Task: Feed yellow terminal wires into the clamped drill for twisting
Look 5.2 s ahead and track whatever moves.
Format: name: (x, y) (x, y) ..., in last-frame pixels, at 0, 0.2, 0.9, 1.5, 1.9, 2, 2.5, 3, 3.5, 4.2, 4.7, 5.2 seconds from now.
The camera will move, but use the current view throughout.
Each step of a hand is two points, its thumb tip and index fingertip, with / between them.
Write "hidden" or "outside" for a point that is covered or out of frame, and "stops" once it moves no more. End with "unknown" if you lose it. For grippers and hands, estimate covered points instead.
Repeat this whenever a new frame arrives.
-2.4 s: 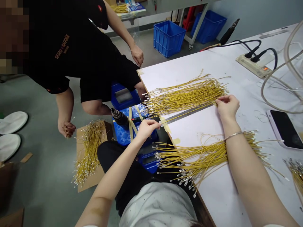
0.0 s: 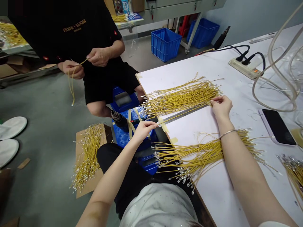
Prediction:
yellow terminal wire: (184, 113) (184, 114) (185, 114) (166, 110) (145, 106) (143, 105) (141, 103) stops
left hand: (158, 125)/(158, 126) (158, 125)/(158, 126) (155, 127)/(157, 128) (132, 127)/(135, 129) (111, 125)/(115, 125) (108, 123)/(111, 124) (107, 117)/(110, 118) (108, 117)/(110, 118) (108, 118)/(110, 118) (109, 116)/(112, 118) (108, 115)/(111, 117) (105, 117)/(109, 116)
right hand: (211, 101)/(213, 100) (211, 101)/(213, 100) (211, 100)/(215, 98) (196, 95)/(201, 91) (174, 93)/(177, 89) (171, 92)/(174, 89) (165, 92)/(170, 88) (166, 91)/(170, 88) (167, 91)/(170, 89) (166, 91)/(169, 88) (166, 93)/(169, 89) (166, 94)/(168, 89)

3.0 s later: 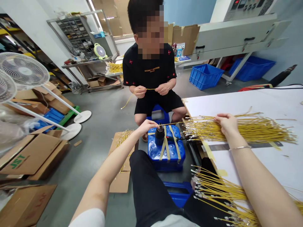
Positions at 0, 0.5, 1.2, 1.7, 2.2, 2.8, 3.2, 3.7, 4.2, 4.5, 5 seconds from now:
yellow terminal wire: (187, 122) (187, 122) (187, 121) (186, 121) (187, 121) (187, 121) (187, 121) (202, 120) (259, 128) (250, 131) hidden
left hand: (159, 126)/(159, 127) (159, 126)/(159, 128) (158, 125)/(159, 127) (158, 125)/(159, 126) (156, 125)/(158, 125) (156, 126)/(158, 124) (156, 125)/(158, 124) (167, 128)/(169, 126) (204, 132)/(210, 131) (208, 134)/(211, 131) (268, 173)/(256, 172)
right hand: (213, 117)/(219, 115) (214, 117)/(219, 115) (214, 117)/(219, 115) (213, 118)/(218, 115) (214, 119)/(218, 115) (214, 120)/(217, 115) (215, 119)/(215, 115) (235, 118)/(237, 113) outside (299, 136)/outside outside

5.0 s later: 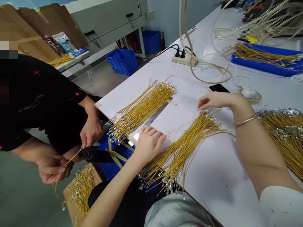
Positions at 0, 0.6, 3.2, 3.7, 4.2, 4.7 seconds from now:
yellow terminal wire: hidden hidden (174, 109) (148, 121) (152, 120) (153, 121)
left hand: (164, 136)/(162, 139) (186, 126)/(190, 123) (139, 152)/(142, 147) (125, 149)/(129, 149) (130, 146)/(133, 148) (131, 144)/(132, 149)
right hand: (201, 111)/(201, 108) (203, 119)/(202, 116) unknown

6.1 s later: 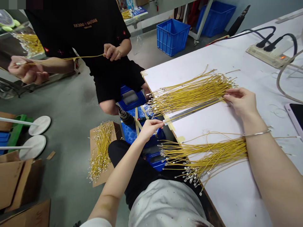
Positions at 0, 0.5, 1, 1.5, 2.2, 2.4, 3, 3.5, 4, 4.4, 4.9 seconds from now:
yellow terminal wire: (194, 110) (193, 111) (192, 111) (192, 111) (193, 110) (193, 110) (179, 105) (147, 101) (145, 99) stops
left hand: (165, 124)/(164, 125) (165, 123)/(164, 126) (165, 123)/(164, 125) (165, 123)/(164, 124) (163, 124)/(164, 125) (163, 124)/(165, 125) (145, 124)/(147, 125) (114, 121)/(116, 122) (114, 116)/(116, 116) (114, 115)/(117, 116) (114, 113)/(117, 114)
right hand: (223, 97)/(227, 92) (222, 97)/(227, 92) (222, 96)/(229, 92) (222, 96)/(231, 91) (222, 96)/(232, 92) (223, 97)/(233, 91) (208, 87)/(217, 80) (173, 85)/(179, 79) (170, 86)/(175, 81) (170, 86)/(175, 81) (170, 86)/(171, 83)

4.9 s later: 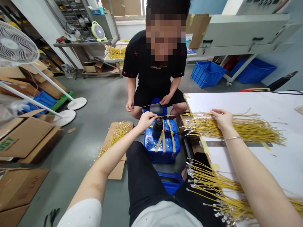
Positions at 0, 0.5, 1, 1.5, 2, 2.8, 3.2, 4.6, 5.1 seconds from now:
yellow terminal wire: (185, 114) (185, 114) (186, 115) (187, 115) (187, 115) (187, 114) (203, 117) outside outside
left hand: (157, 116)/(158, 118) (156, 116)/(158, 118) (157, 117)/(158, 118) (157, 117)/(159, 118) (157, 116)/(157, 118) (156, 115)/(155, 120) (168, 121)/(169, 122) (241, 140)/(258, 142) (252, 148)/(279, 150)
right hand: (210, 112)/(212, 111) (213, 114)/(211, 114) (215, 114)/(214, 115) (216, 114)/(216, 117) (215, 113)/(216, 116) (216, 113)/(215, 115) (236, 114)/(235, 116) unknown

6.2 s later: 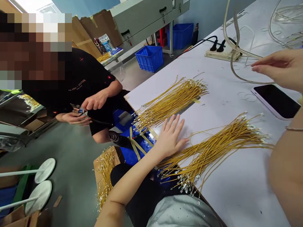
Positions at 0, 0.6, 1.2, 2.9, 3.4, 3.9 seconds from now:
yellow terminal wire: hidden hidden (210, 128) hidden hidden (174, 95)
left hand: (189, 139)/(185, 120) (201, 138)/(200, 123) (201, 123)/(204, 112) unknown
right hand: (252, 67)/(253, 67) (237, 113)/(244, 113) (236, 91)/(236, 86) unknown

